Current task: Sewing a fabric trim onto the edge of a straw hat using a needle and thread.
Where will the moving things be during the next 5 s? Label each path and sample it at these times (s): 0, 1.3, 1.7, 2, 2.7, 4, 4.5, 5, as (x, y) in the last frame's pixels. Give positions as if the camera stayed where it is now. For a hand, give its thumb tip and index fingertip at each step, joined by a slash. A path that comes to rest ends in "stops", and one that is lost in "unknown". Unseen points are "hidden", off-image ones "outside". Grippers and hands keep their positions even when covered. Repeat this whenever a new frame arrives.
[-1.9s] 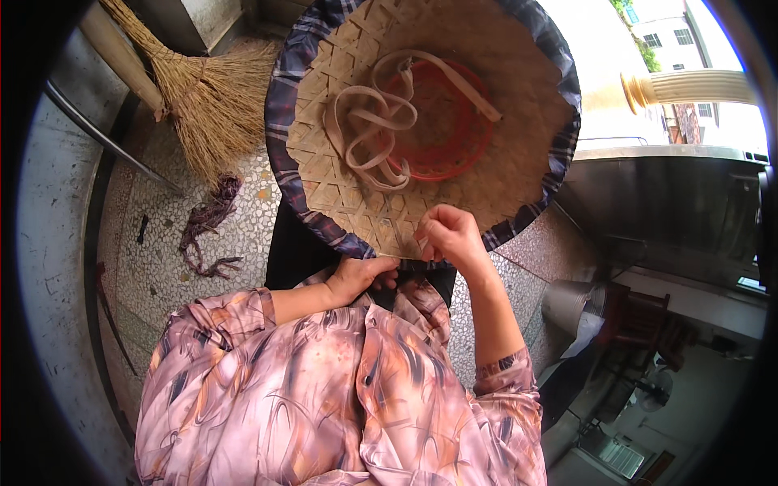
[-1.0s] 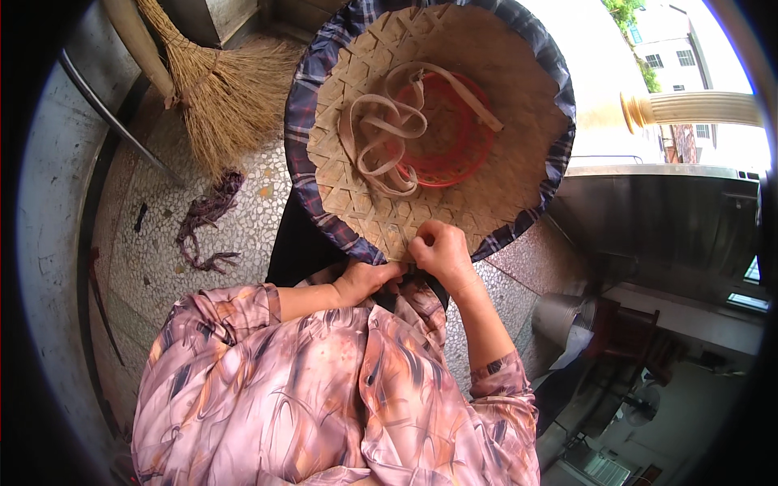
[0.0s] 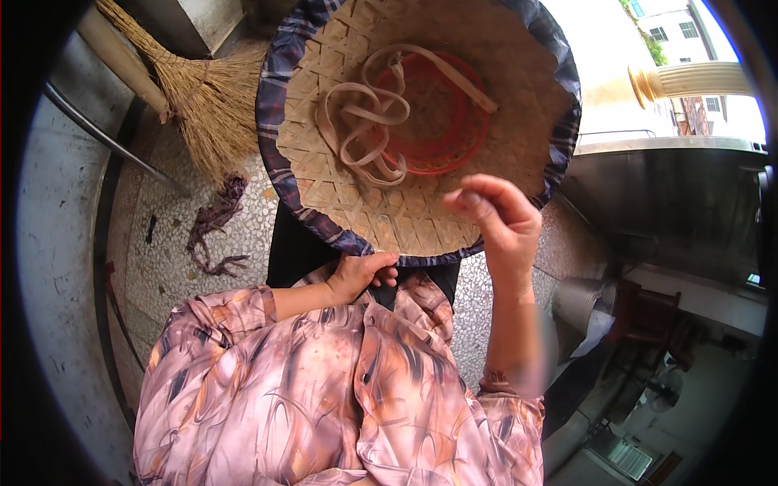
sewing needle with thread: (463, 192) (408, 270) (408, 265) (409, 268) (409, 265) (401, 244) (415, 243) (411, 244)
left hand: (386, 260)/(397, 260) (386, 269)/(398, 267) (390, 263)/(396, 275) (388, 266)/(397, 271) (386, 271)/(397, 269) (408, 261)/(404, 279) (414, 264)/(411, 273) (414, 269)/(409, 276)
right hand: (468, 198)/(463, 189) (416, 275)/(416, 273) (414, 271)/(415, 270) (417, 273)/(418, 270) (410, 273)/(412, 268) (410, 261)/(420, 255) (424, 250)/(430, 249) (421, 255)/(426, 250)

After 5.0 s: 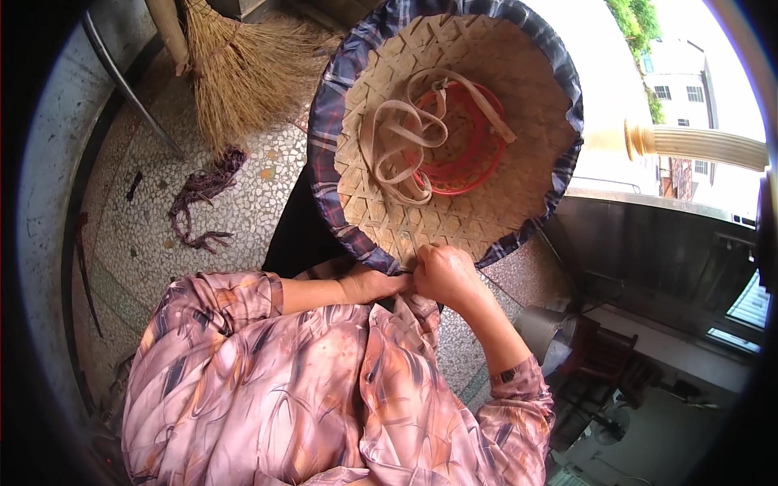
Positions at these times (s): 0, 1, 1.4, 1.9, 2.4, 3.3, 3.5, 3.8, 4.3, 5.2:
sewing needle with thread: (415, 256) (412, 254) (412, 250) (421, 209) (447, 189) (421, 246) (425, 246) (409, 286) (408, 295) (407, 278)
left hand: (413, 280)/(405, 285) (409, 277)/(401, 287) (402, 281)/(404, 285) (404, 270)/(399, 282) (397, 265)/(395, 277) (386, 262)/(388, 266) stops
right hand: (423, 268)/(427, 264) (416, 266)/(424, 264) (419, 264)/(426, 261) (427, 210)/(422, 214) (466, 197)/(447, 179) (428, 240)/(421, 227) (432, 245)/(424, 234) (419, 292)/(410, 278) (420, 301)/(411, 290) (413, 285)/(416, 279)

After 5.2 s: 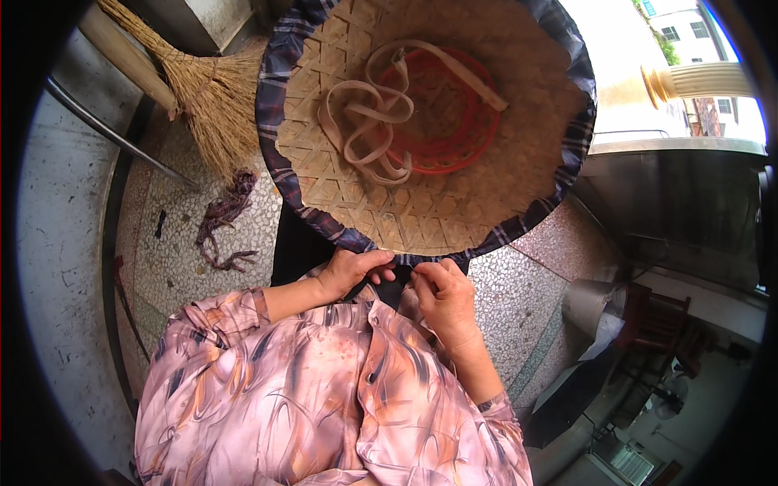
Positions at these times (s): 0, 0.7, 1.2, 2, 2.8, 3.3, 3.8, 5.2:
sewing needle with thread: (411, 270) (405, 265) (405, 266) (404, 266) (406, 262) (407, 249) (413, 239) (431, 179)
left hand: (386, 254)/(391, 264) (386, 255)/(392, 265) (386, 256)/(393, 267) (386, 256)/(394, 266) (389, 256)/(395, 269) (392, 257)/(397, 266) (410, 266)/(404, 279) (391, 252)/(396, 268)
right hand: (419, 276)/(421, 269) (413, 269)/(413, 267) (413, 273)/(412, 270) (413, 271)/(411, 270) (413, 270)/(415, 267) (412, 257)/(418, 257) (420, 255)/(428, 253) (436, 191)/(426, 181)

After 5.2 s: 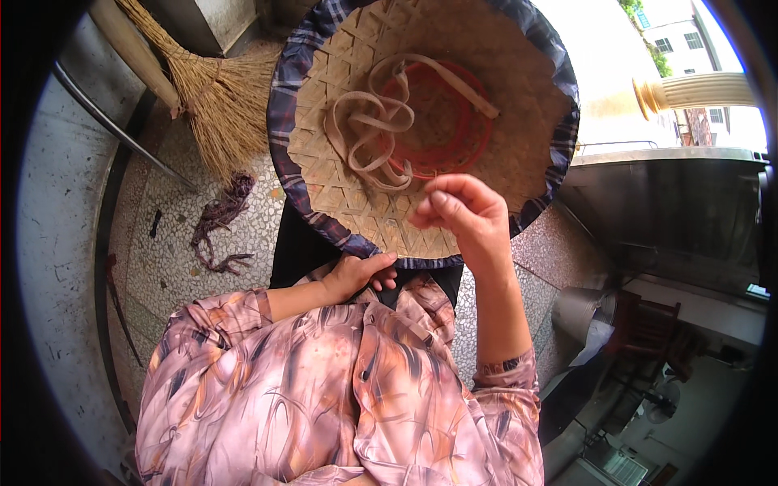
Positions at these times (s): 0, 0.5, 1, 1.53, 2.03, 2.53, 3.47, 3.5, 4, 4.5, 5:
sewing needle with thread: (433, 185) (401, 261) (399, 263) (400, 268) (399, 268) (401, 268) (400, 265) (399, 264) (399, 263) (405, 262) (398, 242)
left hand: (390, 256)/(394, 271) (381, 251)/(391, 265) (385, 257)/(391, 267) (383, 256)/(391, 272) (379, 255)/(390, 268) (380, 263)/(390, 265) (381, 271)/(390, 262) (381, 271)/(390, 262) (380, 269)/(391, 261) (383, 263)/(394, 267) (389, 257)/(397, 274)
right hand: (438, 197)/(428, 187) (410, 269)/(406, 263) (409, 268)/(408, 265) (411, 275)/(407, 269) (408, 275)/(407, 269) (410, 275)/(408, 273) (406, 274)/(406, 270) (406, 274)/(405, 270) (404, 270)/(405, 268) (398, 274)/(410, 273) (403, 253)/(409, 254)

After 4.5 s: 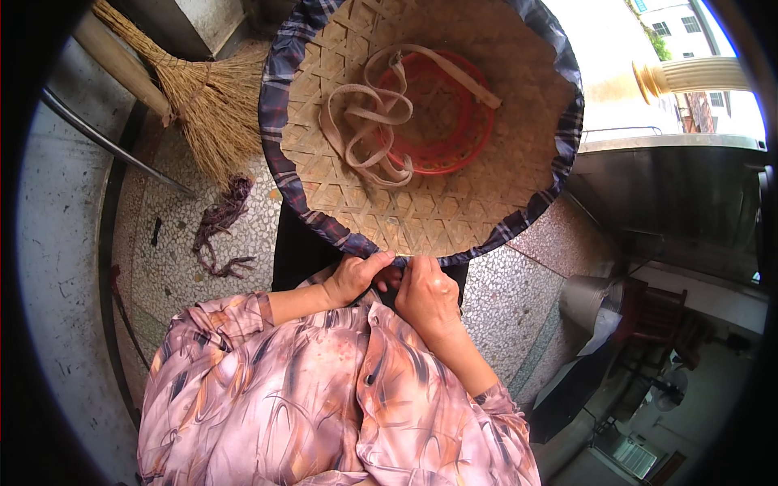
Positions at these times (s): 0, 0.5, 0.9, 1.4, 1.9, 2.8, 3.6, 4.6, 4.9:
sewing needle with thread: (408, 259) (400, 239) (393, 234) (384, 165) (368, 143) hidden hidden hidden hidden
left hand: (386, 261)/(398, 264) (392, 255)/(401, 272) (394, 262)/(402, 275) (390, 256)/(399, 266) (387, 254)/(395, 268) (360, 256)/(374, 244) (359, 258)/(375, 241) (369, 251)/(374, 243) (368, 237)/(369, 232)
right hand: (401, 272)/(413, 270) (406, 250)/(412, 250) (400, 250)/(410, 246) (388, 168)/(383, 169) (374, 155)/(371, 147) (401, 255)/(400, 245) (392, 261)/(395, 252) (404, 248)/(398, 241) (412, 251)/(410, 242)

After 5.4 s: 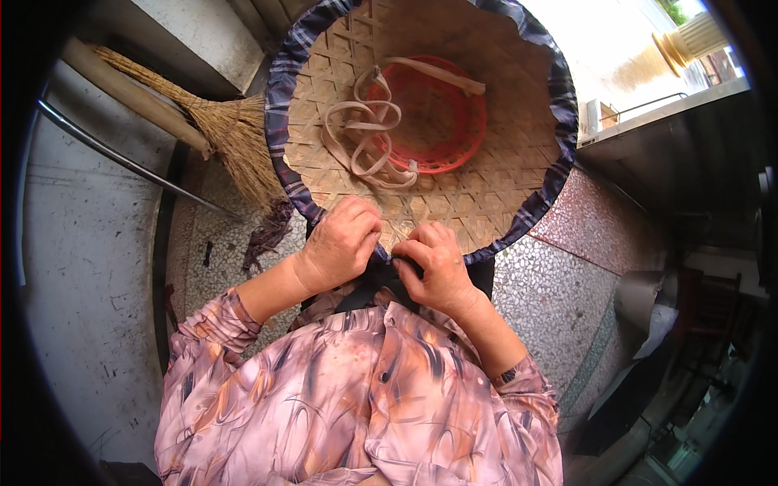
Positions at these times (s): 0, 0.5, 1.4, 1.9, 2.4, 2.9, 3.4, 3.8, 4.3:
woven straw hat with plaid trim: (421, 115) (421, 116) (426, 114) (427, 111) (431, 119) (439, 108) (440, 113) (437, 113) (434, 112)
left hand: (374, 236)/(377, 228) (372, 259)/(378, 250) (367, 245)/(369, 232) (379, 262)/(381, 266) (382, 263)/(387, 253) (385, 251)/(394, 243) (381, 242)/(393, 245) (392, 247)/(404, 253) (404, 250)/(417, 269)
right hand: (404, 263)/(401, 254) (403, 262)/(400, 258) (391, 254)/(393, 253) (394, 251)/(397, 252) (407, 259)/(408, 250) (399, 256)/(399, 248) (395, 251)/(395, 243) (405, 249)/(406, 243) (416, 254)/(416, 244)

